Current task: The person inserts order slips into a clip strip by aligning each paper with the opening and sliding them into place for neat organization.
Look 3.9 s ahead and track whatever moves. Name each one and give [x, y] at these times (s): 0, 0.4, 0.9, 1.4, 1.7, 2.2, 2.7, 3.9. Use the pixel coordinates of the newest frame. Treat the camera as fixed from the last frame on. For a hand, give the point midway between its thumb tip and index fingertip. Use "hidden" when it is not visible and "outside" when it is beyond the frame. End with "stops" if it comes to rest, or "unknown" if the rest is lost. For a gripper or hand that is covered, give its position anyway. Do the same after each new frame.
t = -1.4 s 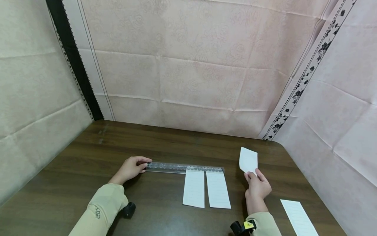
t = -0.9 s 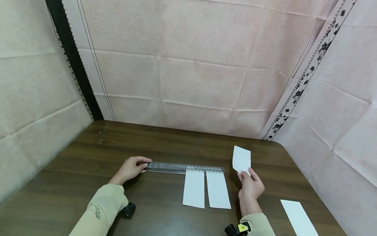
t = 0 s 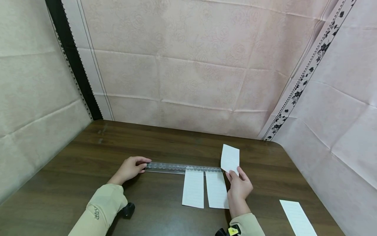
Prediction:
white lined paper slip: [230, 159] [226, 158] [221, 158] [216, 159] [214, 160] [208, 161] [201, 162] [189, 167]
right hand: [232, 169] [228, 168] [224, 168] [219, 169] [217, 170] [211, 170] [205, 172] [192, 178]

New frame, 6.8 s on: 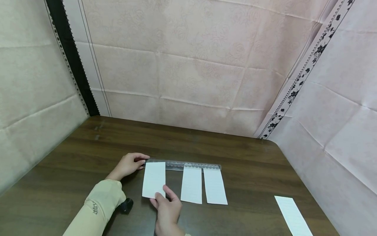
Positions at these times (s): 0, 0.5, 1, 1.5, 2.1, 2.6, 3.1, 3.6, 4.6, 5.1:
white lined paper slip: [154, 180] [150, 182] [147, 182] [147, 180] [149, 178] [152, 178] [154, 178] [158, 178] [162, 178] [164, 178]
right hand: [158, 190] [152, 191] [149, 191] [150, 187] [151, 186] [154, 187] [157, 187] [160, 188] [165, 188] [167, 189]

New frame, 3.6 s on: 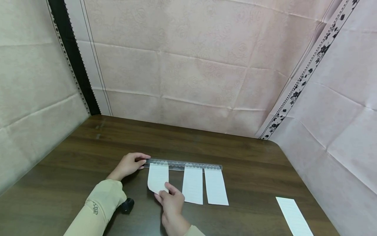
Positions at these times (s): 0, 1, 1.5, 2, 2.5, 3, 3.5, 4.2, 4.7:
white lined paper slip: [158, 178] [163, 178] [165, 178] [167, 178] [168, 179] [169, 179] [170, 179] stops
right hand: [160, 188] [165, 189] [167, 189] [169, 189] [170, 189] [171, 189] [173, 189] stops

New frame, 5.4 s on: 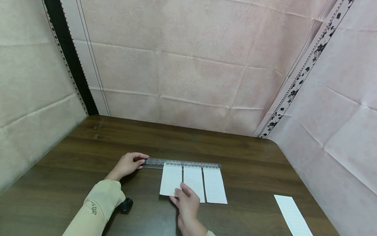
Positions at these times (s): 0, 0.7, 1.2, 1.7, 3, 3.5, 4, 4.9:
right hand: [177, 186] [191, 186] [202, 184] [209, 185] [228, 181] [234, 180] [243, 182] [261, 185]

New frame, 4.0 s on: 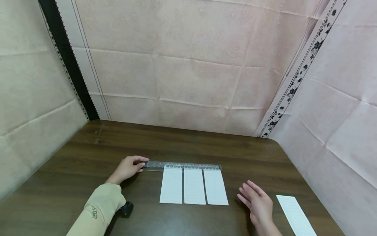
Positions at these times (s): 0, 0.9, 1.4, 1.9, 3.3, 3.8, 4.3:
right hand: [244, 182] [262, 185] [273, 189] [283, 194] unknown

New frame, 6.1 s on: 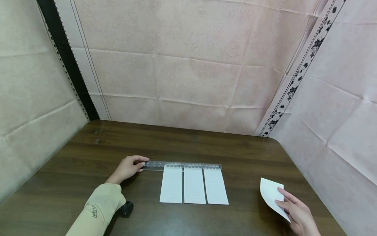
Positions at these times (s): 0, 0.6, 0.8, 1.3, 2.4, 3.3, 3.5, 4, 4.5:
white lined paper slip: [273, 197] [262, 190] [257, 188] [247, 184] [228, 177] [211, 173] [206, 173] [197, 172] [187, 175]
right hand: [274, 195] [263, 188] [258, 186] [247, 182] [229, 174] [212, 172] [208, 171] [198, 171] [190, 169]

